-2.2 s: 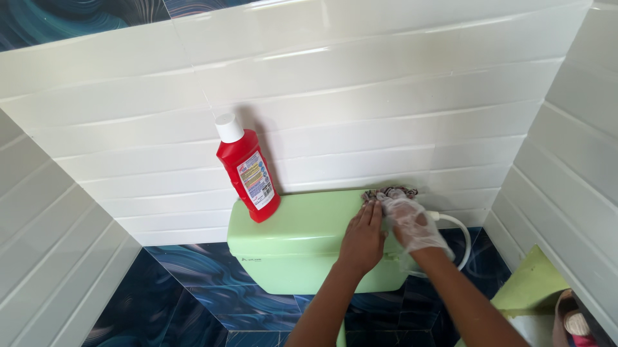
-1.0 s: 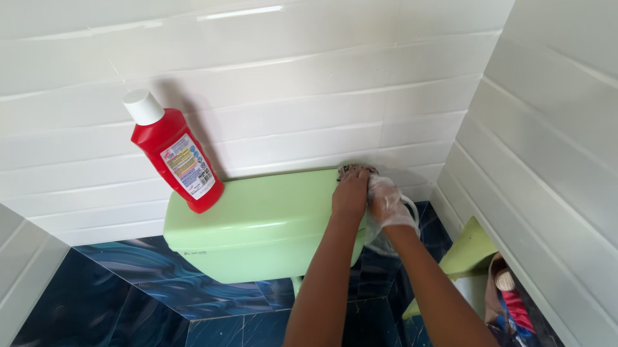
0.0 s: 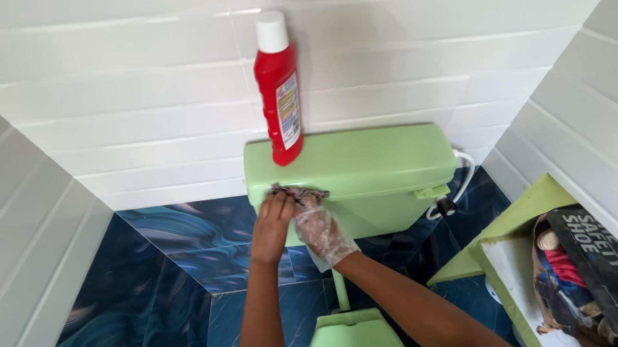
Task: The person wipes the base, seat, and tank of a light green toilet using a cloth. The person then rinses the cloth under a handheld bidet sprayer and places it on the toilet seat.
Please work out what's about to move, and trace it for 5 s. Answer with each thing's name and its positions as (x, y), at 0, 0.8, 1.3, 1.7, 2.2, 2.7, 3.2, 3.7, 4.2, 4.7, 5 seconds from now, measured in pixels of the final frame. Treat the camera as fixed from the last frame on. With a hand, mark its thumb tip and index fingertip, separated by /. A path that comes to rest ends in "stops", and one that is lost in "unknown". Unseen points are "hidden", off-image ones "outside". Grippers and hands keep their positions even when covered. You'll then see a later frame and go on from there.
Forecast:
patterned cloth: (299, 193) (392, 223) (277, 232) (289, 245) (380, 231) (291, 243) (308, 253) (412, 237) (417, 224) (361, 248) (407, 218)
left hand: (286, 217)/(290, 199) (386, 243)/(380, 226) (269, 260)/(268, 235) (304, 256)/(284, 250) (384, 247)/(371, 237) (291, 265)/(283, 252) (336, 258)/(305, 258) (421, 259)/(405, 245) (410, 245)/(416, 231) (354, 273)/(361, 256) (410, 241)/(414, 227)
right hand: (303, 219)/(295, 206) (401, 240)/(392, 231) (285, 246)/(280, 236) (302, 255)/(294, 245) (393, 238)/(377, 230) (304, 246)/(297, 235) (320, 261)/(316, 254) (421, 247)/(406, 239) (417, 237)/(436, 218) (374, 267)/(376, 248) (419, 223)/(426, 212)

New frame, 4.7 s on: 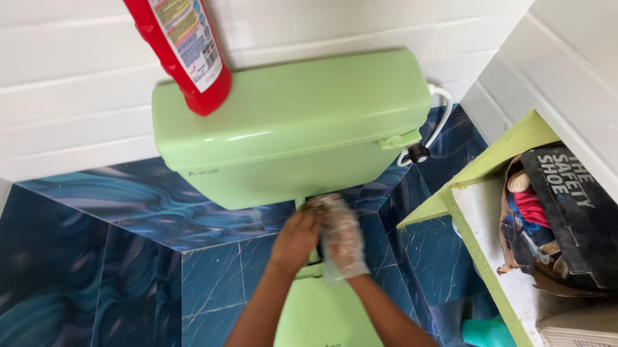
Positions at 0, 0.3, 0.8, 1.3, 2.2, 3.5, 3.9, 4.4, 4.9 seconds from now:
patterned cloth: (317, 203) (364, 163) (311, 202) (371, 174) (371, 203) (166, 246) (110, 187) (211, 204) (178, 153)
left hand: (312, 230)/(319, 211) (369, 188)/(373, 172) (300, 228)/(304, 212) (367, 204)/(373, 181) (369, 225)/(371, 210) (169, 273)/(162, 263) (171, 228)/(150, 212) (235, 237)/(228, 229) (203, 200)/(206, 196)
right hand: (332, 223)/(332, 201) (378, 169)/(386, 154) (323, 215)/(316, 197) (387, 190)/(385, 165) (386, 209)/(377, 191) (190, 252)/(189, 237) (126, 220)/(103, 195) (198, 235)/(196, 213) (163, 195)/(159, 164)

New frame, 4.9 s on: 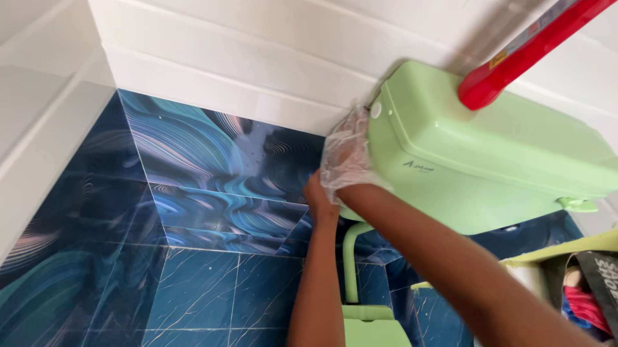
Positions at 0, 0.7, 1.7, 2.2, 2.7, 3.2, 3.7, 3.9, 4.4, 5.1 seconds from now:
patterned cloth: (355, 114) (323, 189) (558, 182) (464, 228) (526, 162) (494, 208) (451, 239) (439, 240) (432, 219) (443, 300)
left hand: (336, 172)/(332, 169) (354, 248)/(349, 244) (540, 210)/(538, 211) (459, 250)/(456, 252) (521, 206)/(515, 202) (492, 235)/(488, 237) (455, 267)/(451, 269) (446, 263)/(441, 263) (451, 244)/(449, 244) (433, 312)/(430, 310)
right hand: (332, 148)/(348, 115) (332, 228)/(327, 207) (589, 175)/(570, 165) (478, 213)/(465, 211) (559, 156)/(558, 143) (493, 207)/(494, 197) (457, 230)/(456, 227) (440, 234)/(435, 234) (432, 209)/(432, 210) (453, 292)/(446, 279)

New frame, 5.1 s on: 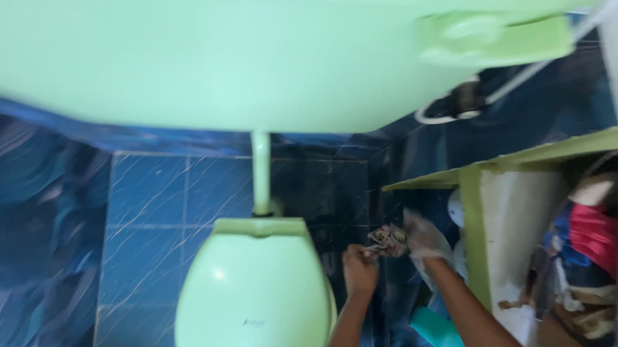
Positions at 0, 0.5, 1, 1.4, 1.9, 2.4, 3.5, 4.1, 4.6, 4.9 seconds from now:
patterned cloth: (388, 241) outside hidden hidden hidden hidden hidden hidden hidden hidden
left hand: (368, 254)/(365, 252) outside outside unknown
right hand: (407, 233)/(404, 215) outside outside unknown

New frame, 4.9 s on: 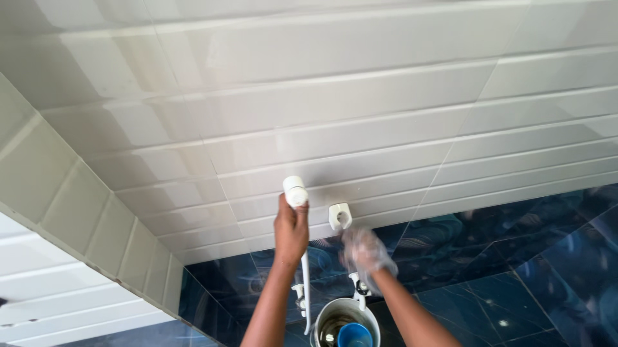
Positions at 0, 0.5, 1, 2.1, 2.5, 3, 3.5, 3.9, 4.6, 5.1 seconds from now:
patterned cloth: (349, 251) (337, 207) (341, 202) (350, 201) (340, 217) (317, 219) (314, 287) stops
white handheld bidet sprayer with hose: (295, 196) (316, 210) (306, 215) (271, 216) (273, 222) (275, 219) (271, 223) (279, 217) (266, 232) (241, 289)
left hand: (305, 201)/(300, 200) (323, 213)/(313, 211) (315, 219)/(310, 217) (284, 217)/(280, 218) (287, 220)/(283, 222) (289, 219)/(286, 221) (284, 221)/(280, 222) (291, 219)/(287, 217) (277, 231)/(274, 224) (236, 303)/(261, 300)
right hand: (349, 230)/(347, 222) (331, 216)/(328, 206) (346, 219)/(340, 209) (348, 215)/(355, 193) (346, 227)/(343, 201) (319, 227)/(327, 206) (337, 217)/(333, 216) (324, 234)/(323, 208) (340, 256)/(350, 233) (329, 286)/(331, 273)

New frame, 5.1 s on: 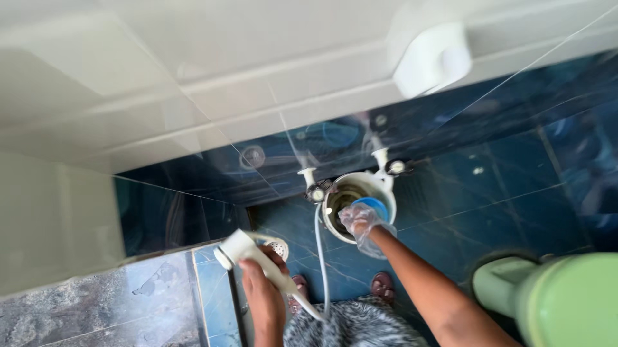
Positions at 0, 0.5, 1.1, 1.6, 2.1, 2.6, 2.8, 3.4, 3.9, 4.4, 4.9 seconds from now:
patterned cloth: (338, 220) (318, 206) (361, 212) outside (463, 207) (441, 193) (461, 164) (424, 198) (421, 173) (367, 168) (363, 236)
white handheld bidet sprayer with hose: (246, 255) (262, 240) (247, 257) hidden hidden (542, 35) (568, 61) outside stops
left hand: (241, 263)/(272, 253) (286, 264)/(275, 249) (282, 248)/(272, 231) (345, 197)/(344, 199) (371, 166)/(365, 169) (387, 103)/(368, 94) (385, 124)/(358, 103) (335, 156)/(316, 150) (344, 196)/(342, 176) (329, 198)/(325, 177) (353, 209)/(343, 196)
right hand: (346, 220)/(347, 206) (329, 210)/(328, 204) (374, 223)/(372, 212) (428, 134)/(452, 88) (411, 153)/(385, 131) (414, 155)/(400, 132) (416, 155)/(401, 136) (385, 161)/(376, 141) (365, 166)/(363, 135) (338, 152)/(347, 143) (331, 234)/(333, 223)

